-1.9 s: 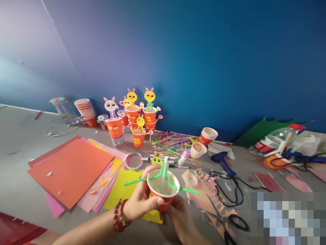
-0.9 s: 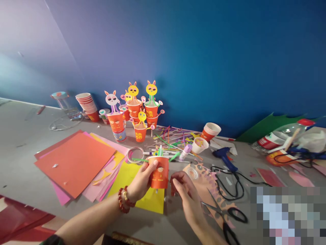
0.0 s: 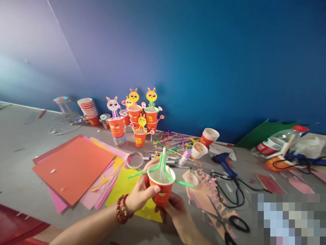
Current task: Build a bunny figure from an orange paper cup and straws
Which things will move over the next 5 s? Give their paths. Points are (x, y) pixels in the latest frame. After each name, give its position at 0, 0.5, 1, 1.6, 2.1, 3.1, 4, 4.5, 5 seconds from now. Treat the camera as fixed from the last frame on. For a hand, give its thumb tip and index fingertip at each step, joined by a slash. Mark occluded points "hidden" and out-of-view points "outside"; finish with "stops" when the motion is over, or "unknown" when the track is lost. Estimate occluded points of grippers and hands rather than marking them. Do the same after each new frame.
orange paper cup with green straws: (161, 185) (163, 185) (165, 187) (165, 186) (168, 194) (169, 201) (167, 201) (164, 198) (165, 199)
left hand: (158, 186)/(159, 162) (163, 199)/(162, 164) (164, 204)/(164, 168) (164, 203)/(164, 166) (168, 206)/(171, 174) (156, 179)/(169, 176) (167, 190)/(169, 183) (166, 179)/(167, 172) (167, 190)/(168, 174)
right hand: (160, 198)/(156, 202) (179, 193)/(177, 187) (181, 195)/(180, 188) (189, 193)/(188, 193) (189, 188)/(184, 186) (187, 189)/(181, 191) (181, 184)/(175, 188) (177, 178)/(177, 188) (177, 180)/(173, 186)

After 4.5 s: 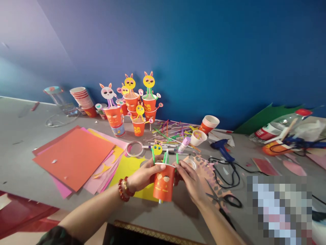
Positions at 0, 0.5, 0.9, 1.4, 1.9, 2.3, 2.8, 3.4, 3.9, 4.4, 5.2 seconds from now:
orange paper cup with green straws: (164, 182) (164, 182) (165, 183) (165, 183) (165, 183) (165, 183) (164, 181) (164, 181) (164, 181) (162, 170) (163, 167)
left hand: (165, 165)/(167, 159) (166, 175)/(167, 160) (165, 182)/(169, 164) (165, 179)/(167, 162) (165, 180)/(167, 164) (165, 180)/(167, 164) (165, 178)/(168, 155) (166, 174)/(165, 149) (168, 177)/(165, 149) (166, 164)/(162, 150) (172, 182)/(161, 150)
right hand: (176, 164)/(176, 173) (176, 166)/(173, 171) (177, 168)/(173, 172) (176, 168)/(171, 170) (177, 169)/(170, 170) (176, 169)/(170, 169) (176, 169)/(170, 171) (177, 168)/(173, 174) (176, 168)/(174, 174) (175, 167)/(174, 173) (175, 171)/(172, 172)

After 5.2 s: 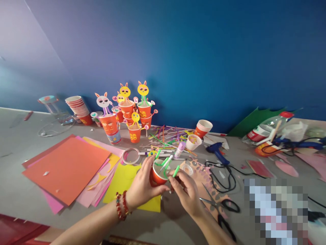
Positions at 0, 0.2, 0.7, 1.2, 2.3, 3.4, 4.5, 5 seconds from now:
orange paper cup with green straws: (159, 174) (159, 173) (158, 173) (158, 175) (167, 192) (163, 182) (166, 183) (162, 178)
left hand: (168, 189)/(156, 156) (168, 185)/(157, 155) (166, 183)/(158, 158) (168, 187)/(158, 159) (174, 215)/(171, 167) (172, 199)/(165, 167) (171, 195)/(167, 167) (169, 191)/(162, 164)
right hand: (171, 178)/(168, 179) (169, 178)/(167, 182) (171, 185)/(167, 183) (171, 186)/(168, 186) (171, 175)/(172, 174) (178, 176)/(174, 171) (172, 174)/(173, 176) (178, 181)/(178, 171)

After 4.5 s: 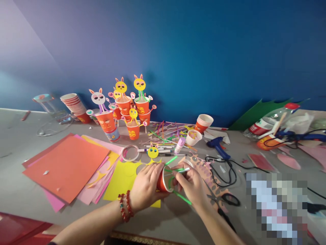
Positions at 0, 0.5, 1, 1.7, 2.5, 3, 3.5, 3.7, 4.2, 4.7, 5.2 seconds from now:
orange paper cup with green straws: (165, 180) (161, 175) (158, 172) (159, 173) (156, 167) (154, 164) (152, 162) (151, 160) (151, 160) (153, 161) (154, 162)
black-handled scissors: (217, 199) (217, 199) (217, 199) (217, 199) (222, 200) (225, 208) (196, 192) (176, 186) (175, 188) (173, 184) (171, 182)
left hand: (171, 191)/(166, 164) (169, 187)/(161, 161) (164, 181)/(157, 160) (165, 183)/(158, 159) (159, 172)/(153, 154) (158, 170)/(152, 152) (157, 168)/(150, 151) (157, 166)/(148, 150) (155, 167)/(148, 150) (157, 169)/(150, 151) (157, 169)/(150, 151)
right hand: (171, 170)/(173, 172) (177, 177)/(177, 167) (166, 182)/(169, 186) (185, 159)/(181, 169) (233, 220)/(230, 205) (239, 221)/(238, 221) (196, 206)/(199, 206) (171, 197)/(176, 199) (171, 198)/(178, 201) (167, 192)/(179, 196) (166, 193)/(178, 195)

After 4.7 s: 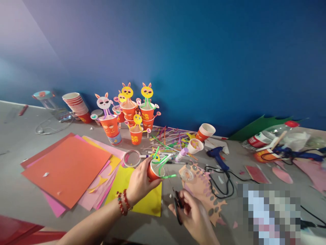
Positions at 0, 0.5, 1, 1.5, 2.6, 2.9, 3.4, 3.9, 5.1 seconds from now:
orange paper cup with green straws: (156, 170) (156, 171) (156, 172) (156, 171) (156, 171) (156, 171) (160, 177) (163, 187) (162, 190)
black-handled scissors: (175, 196) (174, 194) (175, 195) (175, 195) (176, 195) (176, 195) (188, 190) stops
left hand: (159, 178)/(153, 159) (159, 178)/(153, 159) (159, 178)/(153, 159) (159, 178)/(153, 159) (159, 178)/(153, 159) (159, 179)/(153, 159) (165, 189)/(159, 165) (170, 204)/(167, 173) (170, 209)/(169, 178)
right hand: (168, 204)/(180, 207) (168, 205)/(179, 207) (169, 204)/(179, 208) (169, 204)/(178, 207) (170, 204)/(182, 210) (170, 203)/(181, 210) (184, 199)/(189, 205) (185, 198)/(189, 197) (185, 195)/(194, 198)

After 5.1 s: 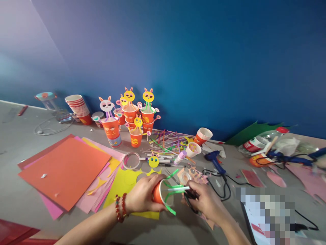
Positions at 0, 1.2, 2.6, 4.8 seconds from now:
orange paper cup with green straws: (161, 192) (157, 176) (163, 187) (161, 183)
black-handled scissors: (185, 191) (182, 207) (183, 214) (183, 214)
left hand: (168, 211)/(168, 180) (161, 183)/(154, 164) (167, 199)/(162, 172) (168, 205)/(160, 168)
right hand: (183, 197)/(192, 200) (190, 219)/(190, 216) (214, 160)/(216, 157) unknown

